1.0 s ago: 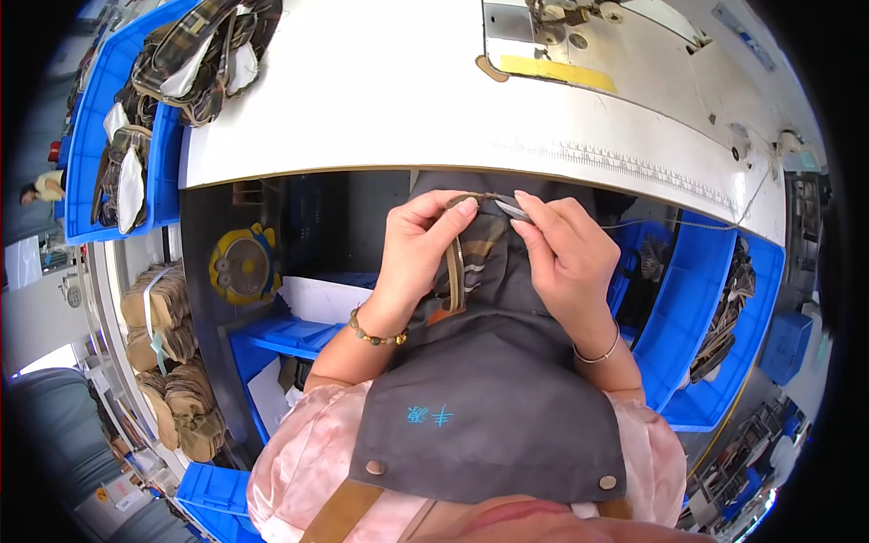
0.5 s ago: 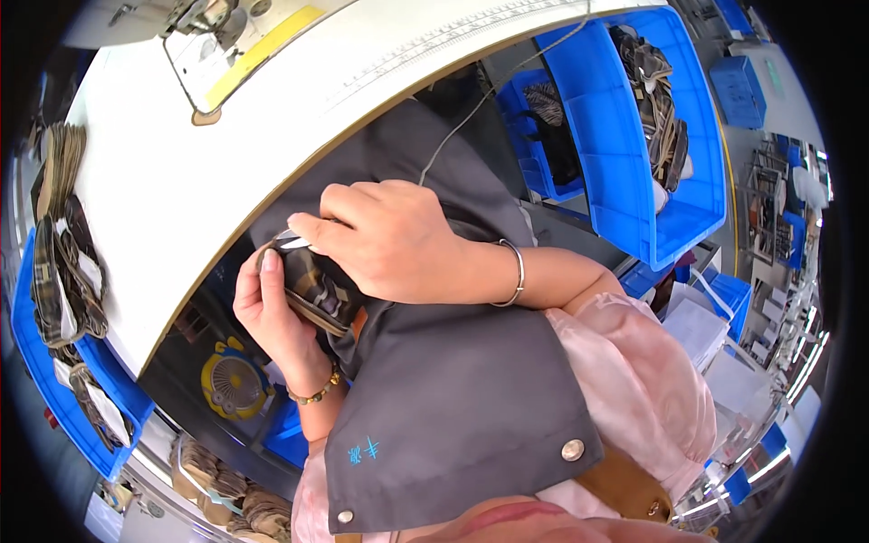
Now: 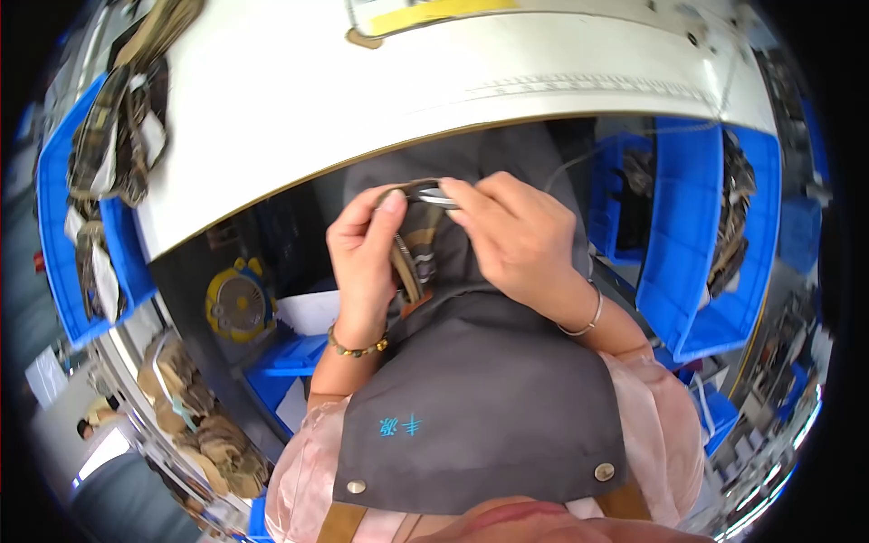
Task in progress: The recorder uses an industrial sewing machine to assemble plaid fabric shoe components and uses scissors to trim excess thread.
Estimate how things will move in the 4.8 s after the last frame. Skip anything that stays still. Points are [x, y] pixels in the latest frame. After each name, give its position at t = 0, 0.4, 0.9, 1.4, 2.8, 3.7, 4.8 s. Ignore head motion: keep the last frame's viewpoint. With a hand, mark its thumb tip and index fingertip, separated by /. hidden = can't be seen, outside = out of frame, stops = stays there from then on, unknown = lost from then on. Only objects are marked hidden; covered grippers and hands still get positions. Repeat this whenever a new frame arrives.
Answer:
red-handled thread snips: [443, 200] [440, 203] [431, 198] [431, 191] [451, 175] [441, 192] [450, 187]
left hand: [394, 198]/[405, 187] [402, 201]/[414, 192] [403, 203]/[422, 195] [415, 209]/[426, 197] [400, 203]/[416, 189] [400, 206]/[416, 189] [399, 210]/[404, 193]
right hand: [464, 214]/[453, 187] [464, 215]/[446, 189] [456, 208]/[437, 185] [455, 202]/[438, 180] [459, 192]/[449, 163] [456, 203]/[443, 178] [463, 200]/[451, 174]

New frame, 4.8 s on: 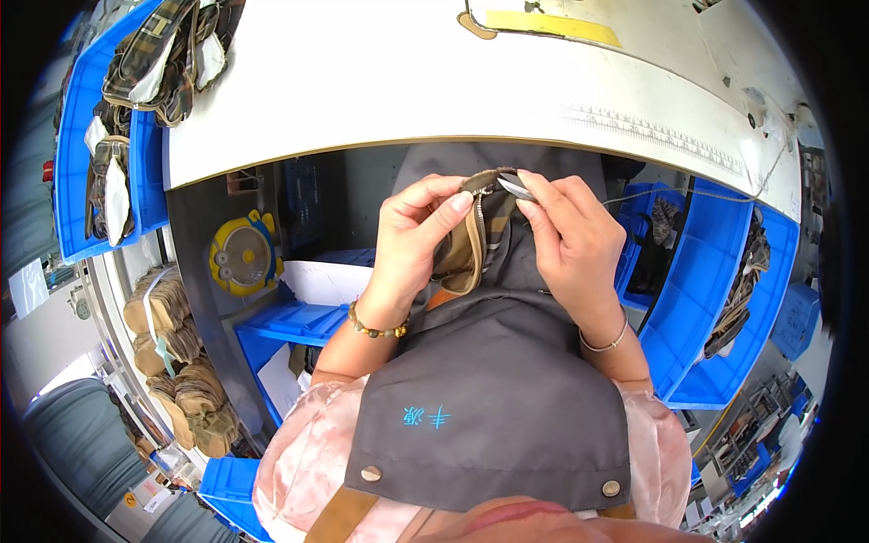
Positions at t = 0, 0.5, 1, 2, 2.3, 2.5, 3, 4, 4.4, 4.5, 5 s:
red-handled thread snips: [520, 190] [508, 193] [511, 193] [505, 241] [480, 273] [477, 285] [483, 289] [530, 221] [516, 221] [514, 222] [532, 208]
left hand: [464, 198]/[472, 182] [477, 204]/[483, 187] [486, 203]/[490, 188] [480, 208]/[484, 180] [457, 200]/[467, 183] [461, 202]/[471, 188] [479, 202]/[479, 196] [492, 223]/[475, 209] [484, 214]/[473, 210] [484, 213]/[472, 210] [472, 213]/[463, 213]
right hand: [527, 206]/[526, 178] [523, 209]/[516, 180] [531, 209]/[522, 184] [492, 236]/[507, 210] [471, 264]/[485, 239] [472, 274]/[477, 252] [479, 273]/[482, 261] [494, 231]/[484, 209] [493, 229]/[481, 198] [492, 229]/[480, 199] [505, 223]/[495, 204]

